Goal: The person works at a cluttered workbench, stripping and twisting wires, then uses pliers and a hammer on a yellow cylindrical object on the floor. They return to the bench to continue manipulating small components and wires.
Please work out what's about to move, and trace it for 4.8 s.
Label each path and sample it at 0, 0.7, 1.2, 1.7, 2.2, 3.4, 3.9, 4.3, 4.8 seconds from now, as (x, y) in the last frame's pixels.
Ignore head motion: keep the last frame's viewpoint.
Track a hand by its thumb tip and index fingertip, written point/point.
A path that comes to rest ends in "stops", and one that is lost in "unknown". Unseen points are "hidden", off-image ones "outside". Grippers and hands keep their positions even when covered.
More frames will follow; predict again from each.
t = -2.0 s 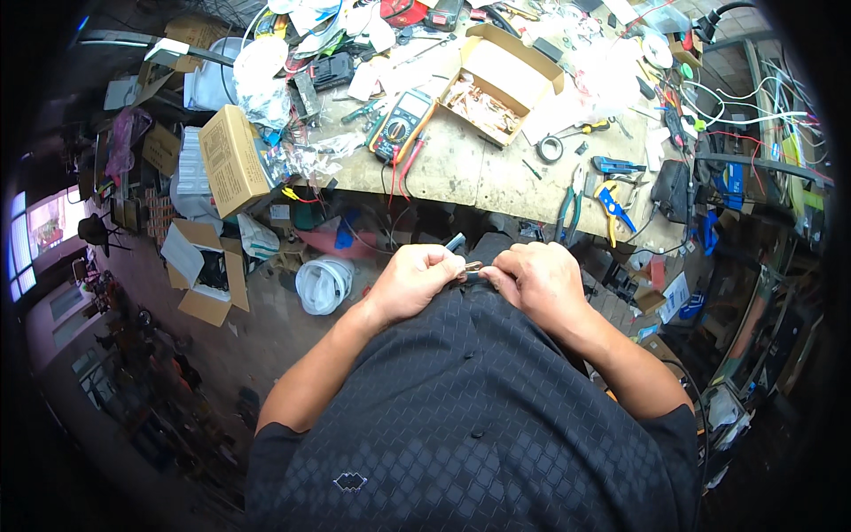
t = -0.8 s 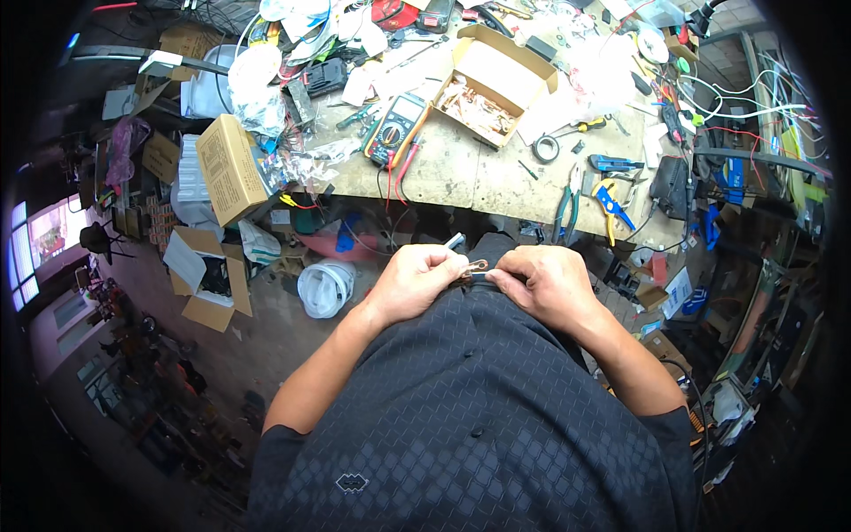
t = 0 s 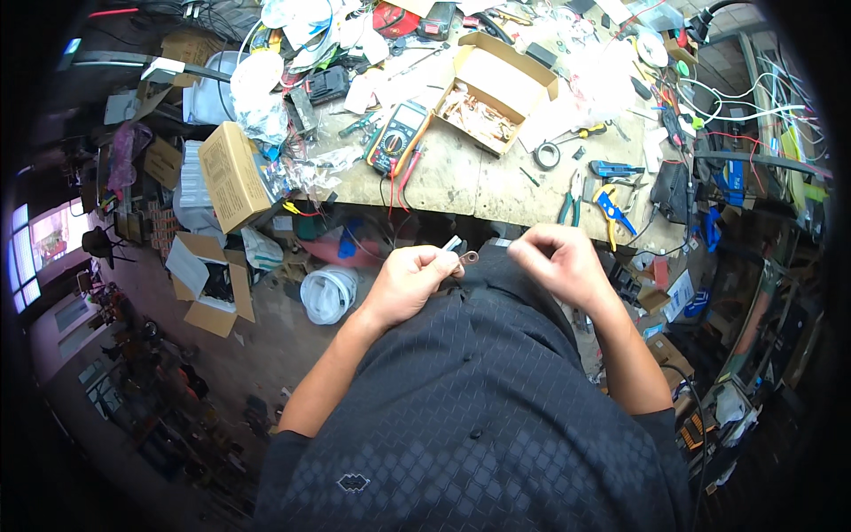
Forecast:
blue cable with copper ring lug and dark connector: (459, 259) (435, 246) (443, 231) (432, 245) (467, 242) (470, 255) (482, 254) (474, 251) (477, 240)
green-handled pliers: (572, 201) (572, 201) (573, 199) (573, 217) (513, 259) (511, 262) (518, 277) (517, 265) (523, 262)
left hand: (454, 258)/(459, 272) (424, 243)/(436, 255) (434, 234)/(444, 243) (428, 231)/(441, 244) (470, 225)/(476, 242) (479, 230)/(483, 247) (511, 254)/(502, 252) (492, 248)/(481, 237) (487, 243)/(487, 236)
right hand: (517, 250)/(521, 251) (524, 197)/(529, 180) (550, 223)/(568, 222) (568, 244)/(571, 239) (526, 296)/(491, 259) (521, 291)/(510, 248) (519, 300)/(509, 261) (525, 292)/(507, 255) (533, 295)/(509, 239)

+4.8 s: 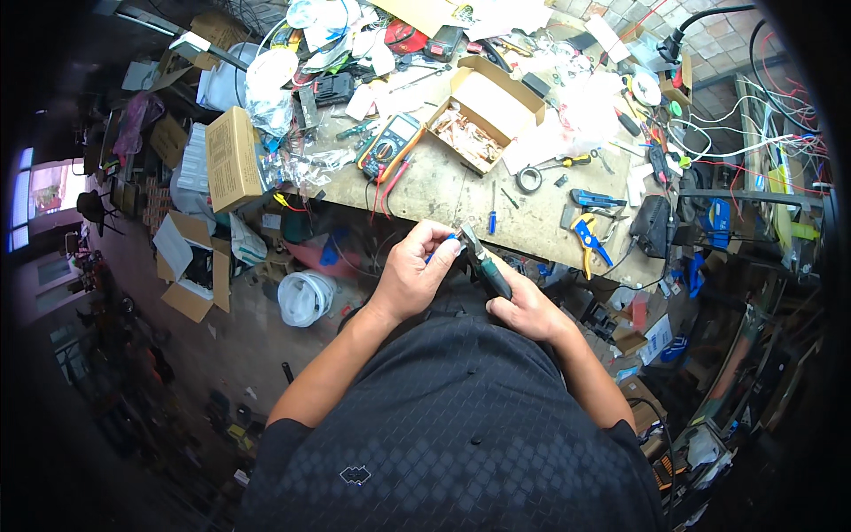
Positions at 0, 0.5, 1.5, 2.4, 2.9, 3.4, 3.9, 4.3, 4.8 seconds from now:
blue cable with copper ring lug and dark connector: (445, 242) (443, 250) (461, 260) (438, 254) (444, 248) stops
green-handled pliers: (484, 261) (482, 262) (490, 282) (477, 265) (501, 251) (501, 250) (493, 249) stops
left hand: (454, 245)/(456, 239) (459, 249)/(455, 243) (489, 259)/(464, 254) (451, 258)/(450, 244) (456, 255)/(457, 241) (452, 257)/(456, 244) (448, 253)/(454, 243) (451, 247)/(458, 239) (453, 256)/(463, 244)
right hand: (497, 303)/(478, 247) (493, 306)/(478, 250) (486, 315)/(482, 274) (487, 307)/(477, 248) (502, 300)/(493, 250) stops

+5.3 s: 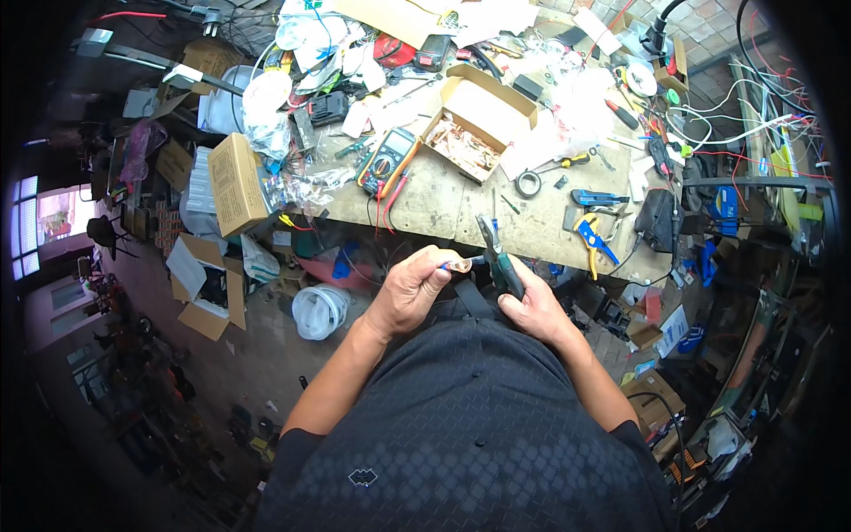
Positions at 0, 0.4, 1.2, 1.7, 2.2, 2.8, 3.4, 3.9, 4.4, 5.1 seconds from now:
blue cable with copper ring lug and dark connector: (445, 266) (432, 254) (431, 240) (452, 247) (457, 254) (461, 237) (451, 238) (438, 237) (449, 251) (504, 288)
green-handled pliers: (499, 257) (492, 257) (490, 258) (485, 264) (489, 269) (487, 268) (472, 255) (506, 256) (542, 221) (547, 229)
left hand: (452, 272)/(462, 265) (437, 262)/(444, 256) (441, 247)/(440, 239) (462, 253)/(457, 246) (472, 258)/(461, 251) (482, 232)/(468, 246) (456, 242)/(456, 248) (444, 240)/(444, 246) (448, 251)/(453, 254) (509, 299)/(510, 291)
right hand: (508, 299)/(495, 255) (507, 299)/(492, 255) (505, 297)/(488, 251) (501, 301)/(487, 251) (488, 308)/(487, 274) (486, 301)/(486, 277) (479, 290)/(473, 278) (503, 278)/(496, 271) (530, 247)/(556, 225) (522, 288)/(525, 275)

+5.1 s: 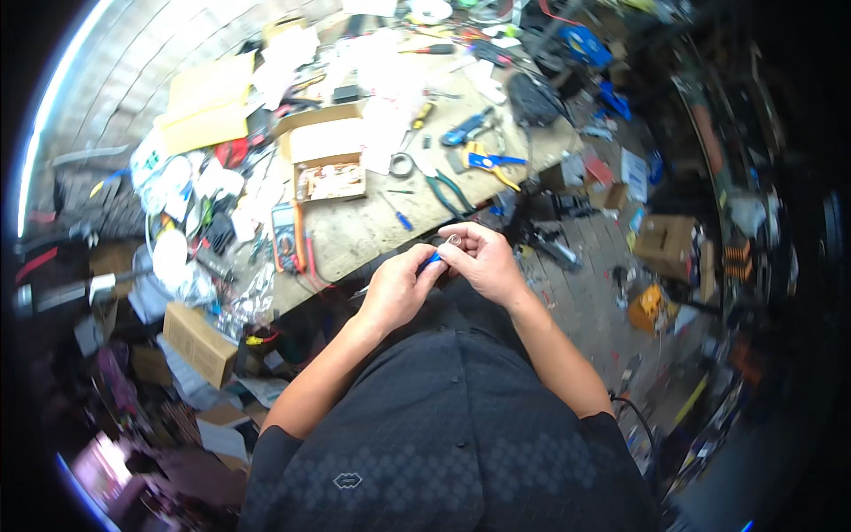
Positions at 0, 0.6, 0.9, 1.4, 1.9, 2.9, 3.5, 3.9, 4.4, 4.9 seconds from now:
blue cable with copper ring lug and dark connector: (431, 261) (550, 318) (629, 347) (657, 395) (675, 410) (709, 393) (719, 369) (723, 356) (717, 344) (690, 339)
left hand: (441, 266)/(439, 259) (547, 324)/(543, 323) (627, 355)/(623, 350) (655, 401)/(652, 399) (677, 415)/(673, 413) (708, 395)/(706, 394) (719, 371)/(716, 370) (723, 358)/(720, 360) (719, 345)/(715, 348) (692, 338)/(689, 341)
right hand: (444, 249)/(441, 238) (566, 316)/(559, 315) (641, 351)/(634, 345) (662, 407)/(656, 398) (675, 421)/(672, 414) (712, 396)/(709, 393) (722, 379)/(717, 374) (721, 368)/(717, 367) (712, 360)/(708, 361) (698, 347)/(696, 349)

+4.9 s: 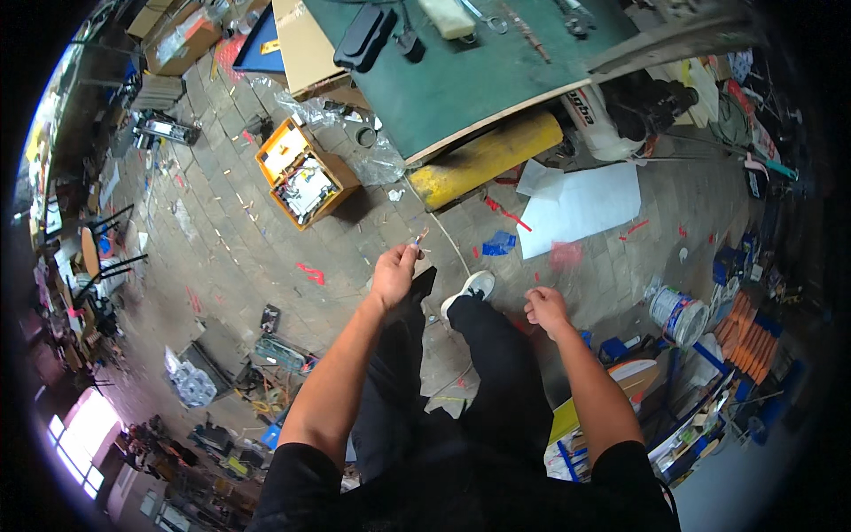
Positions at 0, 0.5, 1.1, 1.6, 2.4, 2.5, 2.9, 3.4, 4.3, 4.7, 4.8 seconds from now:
blue cable with copper ring lug and dark connector: (414, 249) (423, 211) (423, 199) stops
claw hammer: hidden hidden (465, 204) (479, 202) (447, 203) (450, 202) (449, 202) (453, 202) (448, 196) (434, 184) (436, 184)
left hand: (415, 244)/(420, 257) (421, 209)/(422, 218) (426, 199)/(422, 205) (428, 192)/(425, 201) (429, 191)/(428, 198) (430, 191)/(428, 198) (429, 192)/(427, 198) (428, 190)/(425, 197) (429, 197)/(423, 198) stops
right hand: (529, 291)/(524, 296) (456, 213)/(457, 214) (462, 201)/(460, 207) (472, 222)/(476, 221) (454, 217)/(463, 217) (454, 218)/(463, 218) (453, 215)/(462, 216) (455, 215)/(463, 217) (449, 211)/(454, 204) (439, 203)/(439, 185) (439, 204)/(439, 187)

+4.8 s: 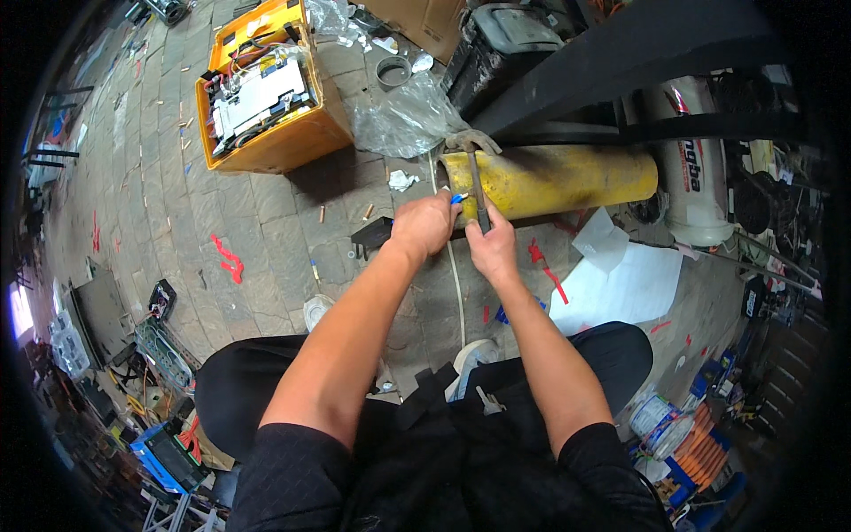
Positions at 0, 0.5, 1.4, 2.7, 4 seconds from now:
claw hammer: (477, 186) (477, 186) (495, 228) (500, 225) (509, 232)
right hand: (472, 222)/(479, 195) (475, 220)/(476, 195) (500, 251)/(511, 259) stops

